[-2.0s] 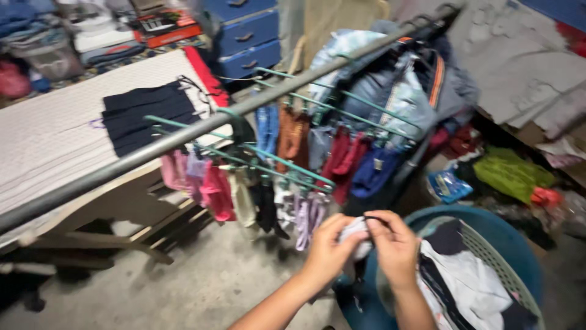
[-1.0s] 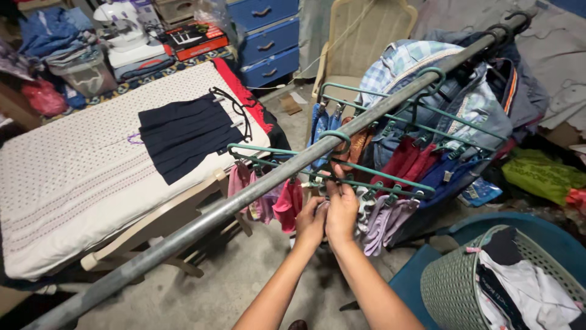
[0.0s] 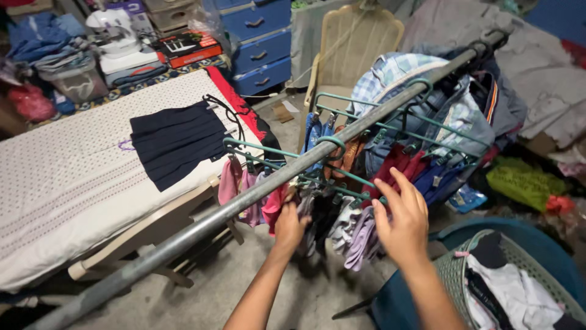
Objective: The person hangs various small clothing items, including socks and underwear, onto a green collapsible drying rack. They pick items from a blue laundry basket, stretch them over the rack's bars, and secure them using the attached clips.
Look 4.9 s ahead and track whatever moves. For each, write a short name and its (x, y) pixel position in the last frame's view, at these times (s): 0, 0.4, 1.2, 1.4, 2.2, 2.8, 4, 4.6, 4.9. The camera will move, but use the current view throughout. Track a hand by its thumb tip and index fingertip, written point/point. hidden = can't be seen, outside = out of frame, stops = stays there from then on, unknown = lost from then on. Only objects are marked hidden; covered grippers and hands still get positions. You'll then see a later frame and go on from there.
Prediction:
green clip hanger with pink and lilac underwear: (316, 172) (295, 176) (193, 281) (200, 271) (307, 175) (266, 199) stops
green clip hanger with colourful socks: (398, 133) (398, 133) (398, 133) (398, 133) (398, 133) (398, 133) (398, 133) (398, 133) (384, 134)
white and grey small garment: (517, 293) (517, 293) (517, 293) (517, 293) (517, 293) (517, 293) (582, 267) (362, 221) (367, 171)
left hand: (308, 218)/(293, 200) (303, 236)/(286, 215) outside/(218, 328) outside/(224, 324) (350, 325)/(357, 312) (440, 280)/(447, 269) outside (374, 185)/(373, 178) (357, 176)/(356, 172)
right hand: (378, 204)/(382, 185) (340, 230)/(331, 199) outside/(211, 291) outside/(223, 287) (330, 242)/(328, 206) (479, 272)/(476, 264) (584, 253)/outside (372, 160)/(372, 147) (365, 143)/(360, 140)

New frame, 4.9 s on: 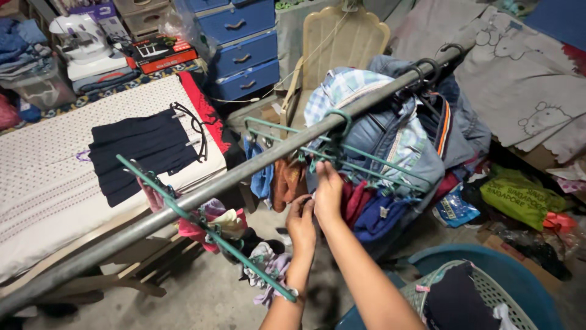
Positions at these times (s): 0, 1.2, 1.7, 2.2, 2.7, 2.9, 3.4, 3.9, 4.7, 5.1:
white and grey small garment: (311, 200) (323, 192) (315, 191) stops
white sock: (504, 317) (504, 317) (504, 317) outside outside outside (459, 325) (477, 328) (478, 315) (396, 296)
left hand: (310, 201)/(310, 196) (322, 204)/(312, 196) (349, 268)/(351, 259) outside outside outside outside/(429, 315) (413, 290)/(407, 282) (460, 303)/(461, 286) (384, 267)/(387, 267)
right hand: (318, 165)/(317, 160) (327, 222)/(335, 200) (444, 303)/(445, 295) outside outside outside outside outside (476, 304)/(476, 293) (407, 291)/(404, 280)

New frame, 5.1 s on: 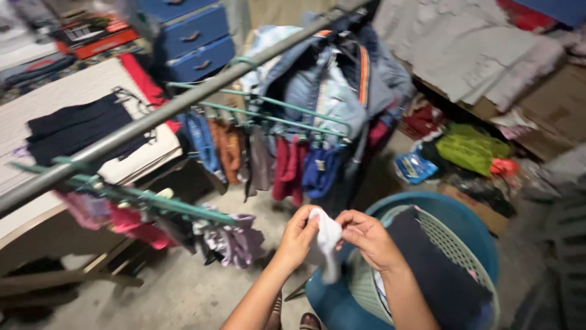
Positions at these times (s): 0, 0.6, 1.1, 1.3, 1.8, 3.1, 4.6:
green clip hanger with pink and lilac underwear: (124, 194) (124, 194) (124, 194) (124, 194) (124, 194) (124, 194) (291, 104)
green clip hanger with colourful socks: (256, 112) (256, 112) (256, 112) (256, 112) (269, 119) (312, 97) (312, 97)
white sock: (327, 240) (287, 218) (287, 198) (281, 184) (271, 159) (264, 151) hidden
left hand: (322, 218)/(325, 218) (281, 215)/(283, 211) (289, 195)/(285, 190) (282, 179)/(275, 168) (270, 151)/(271, 148) (279, 165)/(267, 153) (302, 97)/(278, 66)
right hand: (340, 235)/(338, 226) (314, 193)/(313, 190) (296, 194)/(293, 186) (290, 179)/(289, 169) (277, 128)/(276, 117) (265, 153)/(270, 139) (326, 118)/(327, 105)

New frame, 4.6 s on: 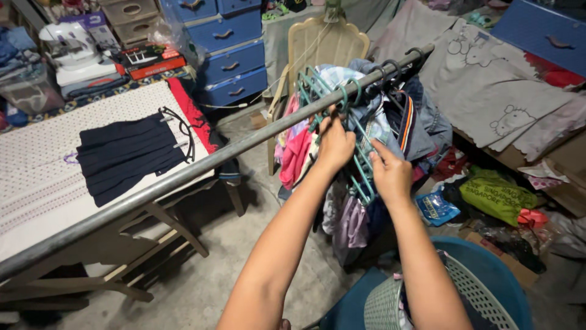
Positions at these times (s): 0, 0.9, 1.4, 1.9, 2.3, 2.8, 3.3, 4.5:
left hand: (348, 132)/(329, 101) (258, 263)/(258, 252) outside unknown
right hand: (372, 154)/(374, 142) (260, 260)/(248, 250) outside outside outside outside outside outside

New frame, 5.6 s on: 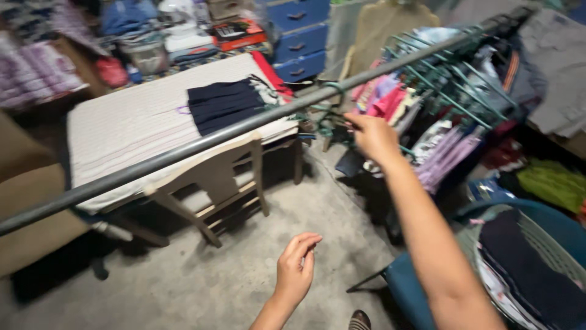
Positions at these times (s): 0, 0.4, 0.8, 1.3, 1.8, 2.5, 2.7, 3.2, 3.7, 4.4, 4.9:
green clip hanger: (330, 119) (325, 139) (325, 139) (325, 139) (325, 139) (325, 139) (325, 139) (325, 139) (325, 139) (314, 132) (308, 143)
dark navy underwear: (531, 266) (531, 266) (531, 266) (533, 270) (529, 271) (511, 222) (479, 221) (387, 217) (341, 210) (337, 206) (344, 214)
left hand: (310, 250)/(319, 238) (383, 237)/(393, 229) (436, 249)/(449, 243) (454, 248)/(464, 243) (481, 246)/(494, 244) (506, 215)/(508, 204) (439, 216)/(433, 209) (337, 198)/(336, 196) (357, 204)/(355, 189) (368, 198)/(365, 193) (370, 198)/(368, 193)
right hand: (355, 131)/(346, 115) (417, 185)/(416, 168) (480, 239)/(482, 235) (468, 240)/(469, 236) (506, 244)/(502, 240) (544, 209)/(543, 202) (523, 207)/(521, 200) (446, 217)/(442, 210) (373, 208)/(375, 204) (372, 191)/(383, 171) (387, 184)/(391, 173)

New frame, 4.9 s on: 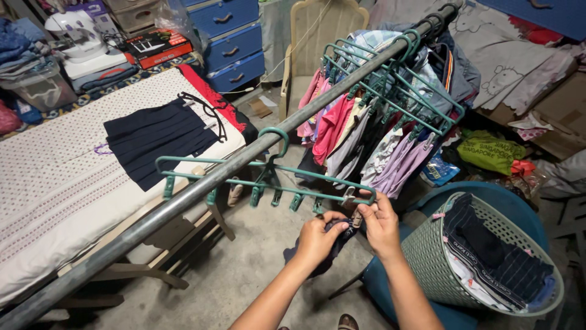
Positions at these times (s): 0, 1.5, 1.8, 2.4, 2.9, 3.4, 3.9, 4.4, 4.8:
green clip hanger: (267, 181) (262, 172) (260, 173) (261, 175) (267, 174) (273, 164) (274, 169) (280, 157) (255, 164)
dark navy underwear: (322, 248) (314, 241) (317, 238) (331, 233) (329, 228) (324, 231) (321, 226) (324, 224) (329, 225)
left hand: (346, 225)/(342, 219) (334, 215)/(335, 204) (335, 214)/(341, 204) (329, 197)/(332, 195) (330, 196)/(335, 192) (328, 203)/(336, 194) (343, 240)/(346, 227) (352, 259)/(346, 248) (331, 235)/(314, 207)
right hand: (361, 206)/(361, 193) (345, 198)/(351, 194) (349, 201)/(351, 194) (347, 202)/(351, 195) (346, 197)/(352, 193) (343, 217)/(358, 208) (353, 216)/(355, 200) (352, 211)/(357, 196) (342, 232)/(346, 222)

